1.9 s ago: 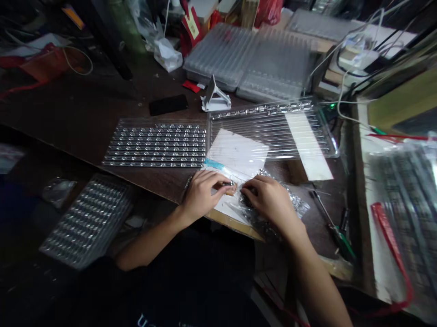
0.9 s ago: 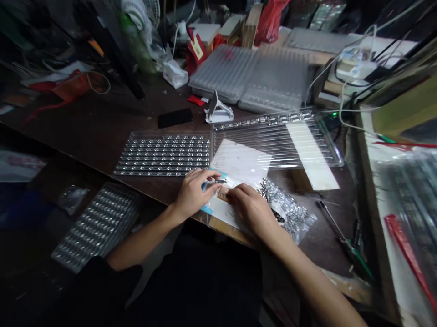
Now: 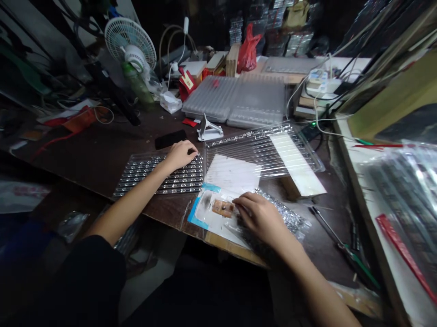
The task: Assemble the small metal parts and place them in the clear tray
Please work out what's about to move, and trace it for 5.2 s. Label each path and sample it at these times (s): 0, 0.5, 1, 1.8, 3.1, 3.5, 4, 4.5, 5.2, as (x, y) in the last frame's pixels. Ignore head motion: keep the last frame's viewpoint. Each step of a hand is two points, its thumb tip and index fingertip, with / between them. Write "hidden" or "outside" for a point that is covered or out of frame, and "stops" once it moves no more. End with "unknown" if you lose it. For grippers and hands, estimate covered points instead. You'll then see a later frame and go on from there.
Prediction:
small shiny metal part: hidden hidden (257, 135) (223, 208) (217, 203) (227, 207) (228, 207) (226, 202) (197, 150)
left hand: (196, 152)/(196, 154) (225, 144)/(227, 144) (256, 137)/(257, 137) (222, 208)/(222, 208) (216, 202)/(216, 200) (229, 207)/(229, 207) (229, 208)/(227, 209) (225, 205)/(224, 203) (196, 151)/(197, 150)
right hand: (238, 205)/(231, 204) (253, 218)/(251, 226) (249, 206)/(243, 206) (242, 207)/(230, 206) (230, 210)/(225, 206) (240, 216)/(240, 218) (244, 211)/(239, 212) (237, 204)/(234, 206) (226, 211)/(216, 205)

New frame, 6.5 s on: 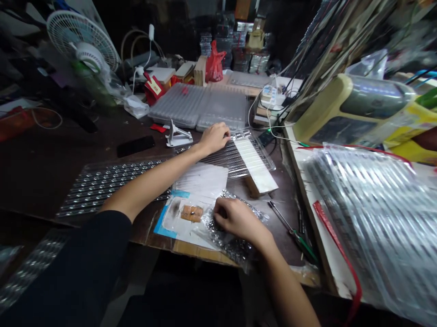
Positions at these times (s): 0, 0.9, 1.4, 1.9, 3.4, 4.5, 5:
small shiny metal part: (230, 136) (189, 213) (187, 209) (179, 205) (188, 212) (180, 208) (180, 206)
left hand: (230, 137)/(229, 138) (190, 214)/(190, 210) (189, 210)/(190, 209) (180, 205)/(180, 201) (187, 213)/(192, 211) (180, 207)/(184, 205) (182, 206)/(184, 202)
right hand: (220, 214)/(215, 216) (210, 204)/(202, 205) (202, 211)/(195, 212) (192, 216)/(187, 216) (201, 210)/(191, 211) (195, 212)/(190, 212) (203, 213)/(201, 208)

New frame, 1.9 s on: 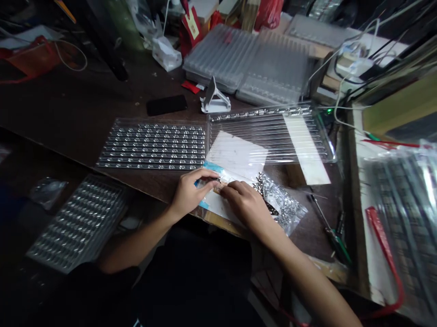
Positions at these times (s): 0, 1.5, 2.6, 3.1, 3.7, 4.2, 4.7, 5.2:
small shiny metal part: (217, 180) (224, 189) (216, 183) (216, 181) (230, 187) (233, 188) (207, 157) (195, 124)
left hand: (218, 180)/(218, 176) (223, 189)/(229, 188) (217, 182)/(222, 180) (218, 181)/(221, 178) (231, 188)/(230, 187) (232, 189)/(230, 189) (205, 158)/(207, 155) (193, 124)/(195, 123)
right hand: (227, 193)/(220, 191) (241, 190)/(229, 189) (231, 190)/(226, 189) (240, 192)/(237, 187) (249, 194)/(244, 193) (245, 190)/(237, 190) (231, 191)/(221, 192) (234, 188)/(226, 189)

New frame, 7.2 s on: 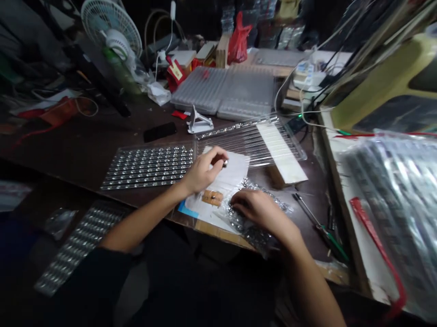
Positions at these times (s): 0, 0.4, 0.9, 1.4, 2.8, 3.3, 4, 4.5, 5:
small shiny metal part: (225, 163) (211, 196) (211, 198) (203, 197) (217, 197) (183, 152) (189, 147) (183, 149) hidden
left hand: (224, 160)/(229, 159) (211, 197)/(209, 194) (212, 199)/(211, 198) (202, 198)/(203, 195) (218, 198)/(216, 199) (182, 156)/(185, 152) (188, 146)/(189, 146) (182, 147)/(184, 147) (189, 138)/(192, 137)

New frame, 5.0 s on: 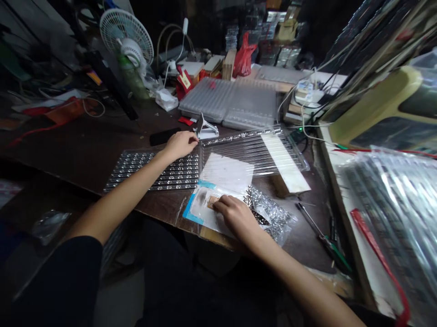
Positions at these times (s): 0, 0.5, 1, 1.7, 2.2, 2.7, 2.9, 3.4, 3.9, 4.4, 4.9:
small shiny metal part: hidden hidden (275, 130) (216, 204) (216, 203) (209, 200) (209, 199) (222, 201) (224, 203) (208, 193) (191, 146)
left hand: (196, 144)/(198, 143) (261, 132)/(264, 130) (275, 130)/(275, 130) (216, 203)/(217, 202) (215, 203)/(216, 203) (208, 201)/(209, 198) (208, 201)/(209, 198) (222, 202)/(221, 202) (224, 204)/(222, 204) (208, 195)/(205, 183) (191, 148)/(191, 146)
right hand: (219, 208)/(215, 210) (244, 217)/(241, 216) (239, 207)/(235, 209) (235, 202)/(225, 201) (227, 203)/(223, 203) (217, 207)/(214, 206) (216, 207)/(214, 206) (234, 206)/(232, 207) (236, 200)/(227, 201) (221, 205)/(214, 206) (222, 204)/(213, 197)

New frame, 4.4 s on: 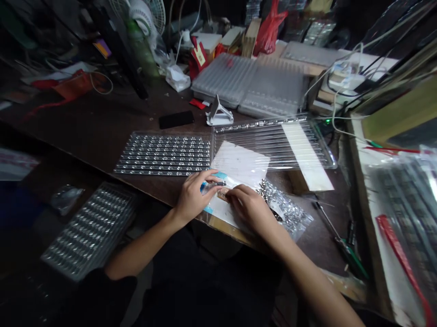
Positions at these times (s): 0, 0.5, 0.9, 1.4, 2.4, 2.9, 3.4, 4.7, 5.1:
small shiny metal part: (221, 183) (204, 131) (205, 137) hidden hidden hidden hidden hidden hidden
small shiny metal part: hidden hidden hidden hidden (228, 196) (221, 191) (235, 192) (218, 178) (206, 131)
left hand: (221, 186)/(219, 172) (203, 133)/(204, 132) (205, 136)/(206, 137) (219, 129)/(219, 129) (227, 196)/(229, 195) (221, 193)/(222, 190) (234, 194)/(234, 193) (215, 178)/(218, 176) (203, 131)/(206, 130)
right hand: (233, 197)/(226, 196) (235, 196)/(225, 188) (245, 198)/(241, 196) (252, 204)/(249, 208) (242, 193)/(235, 192) (228, 197)/(224, 196) (247, 200)/(247, 201) (234, 196)/(227, 195) (232, 198)/(227, 198)

